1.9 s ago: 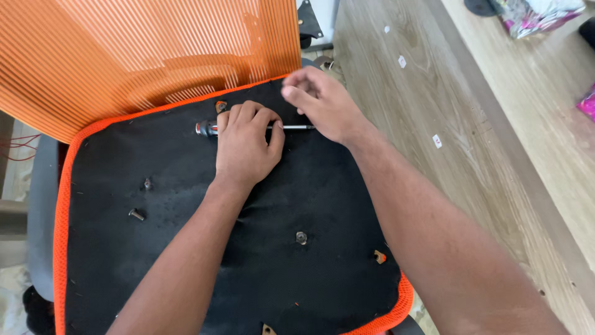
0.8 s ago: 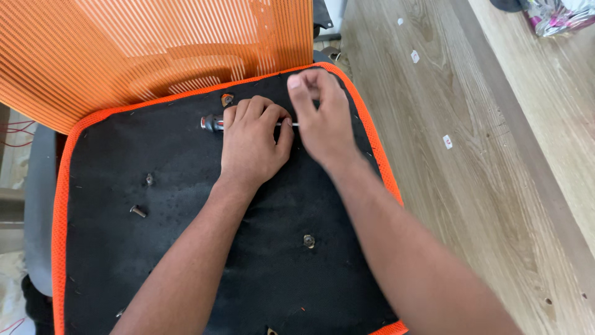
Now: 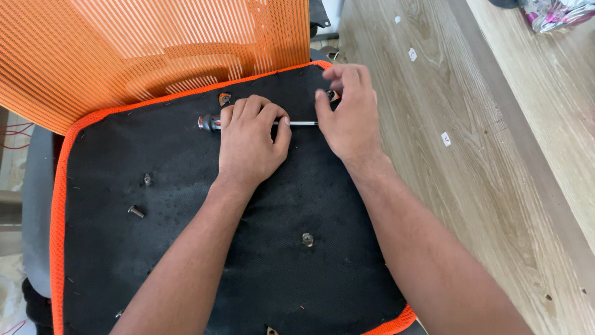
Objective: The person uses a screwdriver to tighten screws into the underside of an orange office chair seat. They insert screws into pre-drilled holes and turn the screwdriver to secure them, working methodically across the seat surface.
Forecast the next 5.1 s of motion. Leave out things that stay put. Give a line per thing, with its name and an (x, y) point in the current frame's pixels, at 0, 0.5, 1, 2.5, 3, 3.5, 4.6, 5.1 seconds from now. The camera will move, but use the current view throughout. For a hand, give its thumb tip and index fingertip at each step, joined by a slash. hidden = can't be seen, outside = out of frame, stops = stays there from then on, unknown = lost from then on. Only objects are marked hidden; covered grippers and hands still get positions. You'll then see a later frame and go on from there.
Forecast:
right hand: (320, 92)/(328, 76) (312, 107)/(314, 84) (326, 98)/(327, 80) (313, 118)/(304, 95) (319, 106)/(317, 83) (315, 89)/(322, 64) (327, 92)/(321, 82) (341, 89)/(326, 74)

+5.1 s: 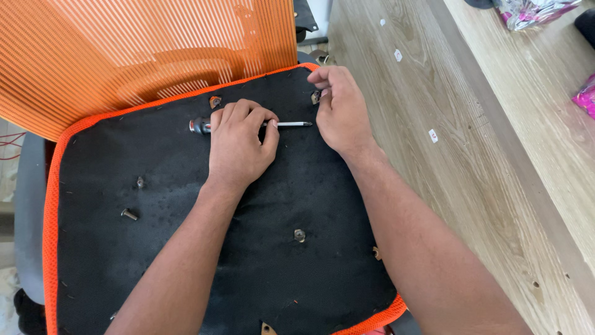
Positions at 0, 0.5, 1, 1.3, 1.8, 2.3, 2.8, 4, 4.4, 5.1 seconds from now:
right hand: (330, 91)/(314, 76) (334, 101)/(313, 78) (333, 103)/(315, 74) (336, 99)/(320, 70) (326, 102)/(314, 71) (322, 106)/(311, 73) (319, 113)/(307, 81) (315, 98)/(317, 72) stops

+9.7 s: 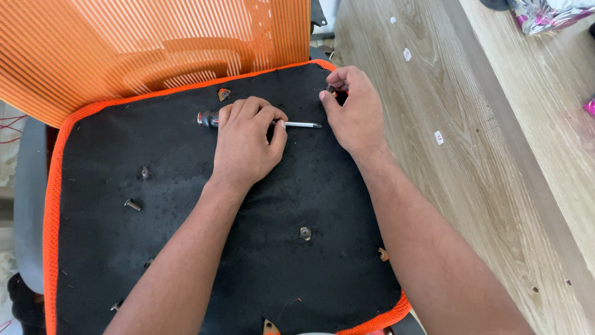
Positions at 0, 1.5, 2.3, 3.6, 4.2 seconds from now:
red and black screwdriver: (258, 122) (258, 122) (258, 121) (254, 141) (253, 141)

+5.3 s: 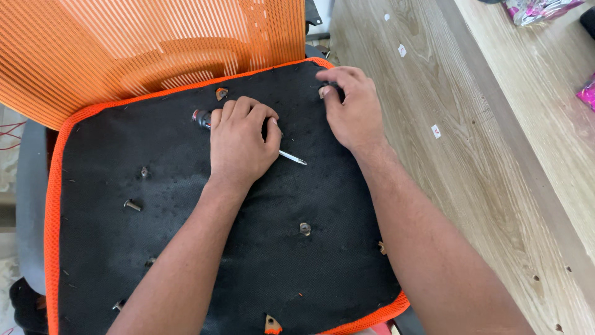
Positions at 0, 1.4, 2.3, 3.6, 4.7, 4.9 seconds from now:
red and black screwdriver: (249, 140) (229, 151) (218, 145) (234, 51) (227, 49) (223, 52)
left hand: (271, 122)/(271, 123) (256, 126)/(252, 126) (209, 118)/(203, 103) (231, 108)/(224, 97) stops
right hand: (323, 90)/(323, 74) (266, 139)/(261, 126) (234, 153)/(232, 139) (228, 76)/(224, 69) (223, 80)/(218, 67) (219, 82)/(217, 68)

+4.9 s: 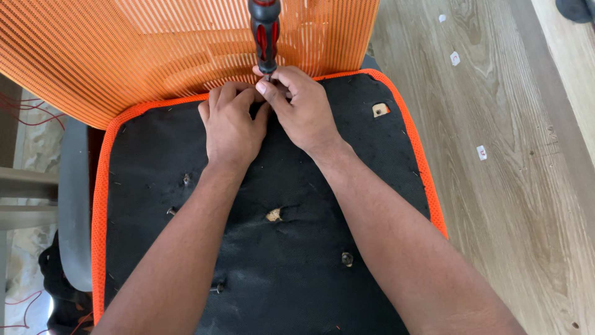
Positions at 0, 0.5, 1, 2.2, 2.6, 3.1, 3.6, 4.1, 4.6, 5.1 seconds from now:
left hand: (268, 107)/(262, 100) (259, 109)/(259, 92) (259, 106)/(243, 79) (253, 97)/(235, 94) (253, 99)/(238, 89) (253, 99)/(239, 85) stops
right hand: (260, 85)/(258, 68) (269, 81)/(260, 73) (268, 82)/(260, 79) (268, 89)/(262, 84) (264, 90)/(270, 81) (265, 89)/(262, 82) (266, 85)/(262, 78) (265, 88)/(270, 84) (262, 89)/(265, 82) (262, 91)/(263, 82)

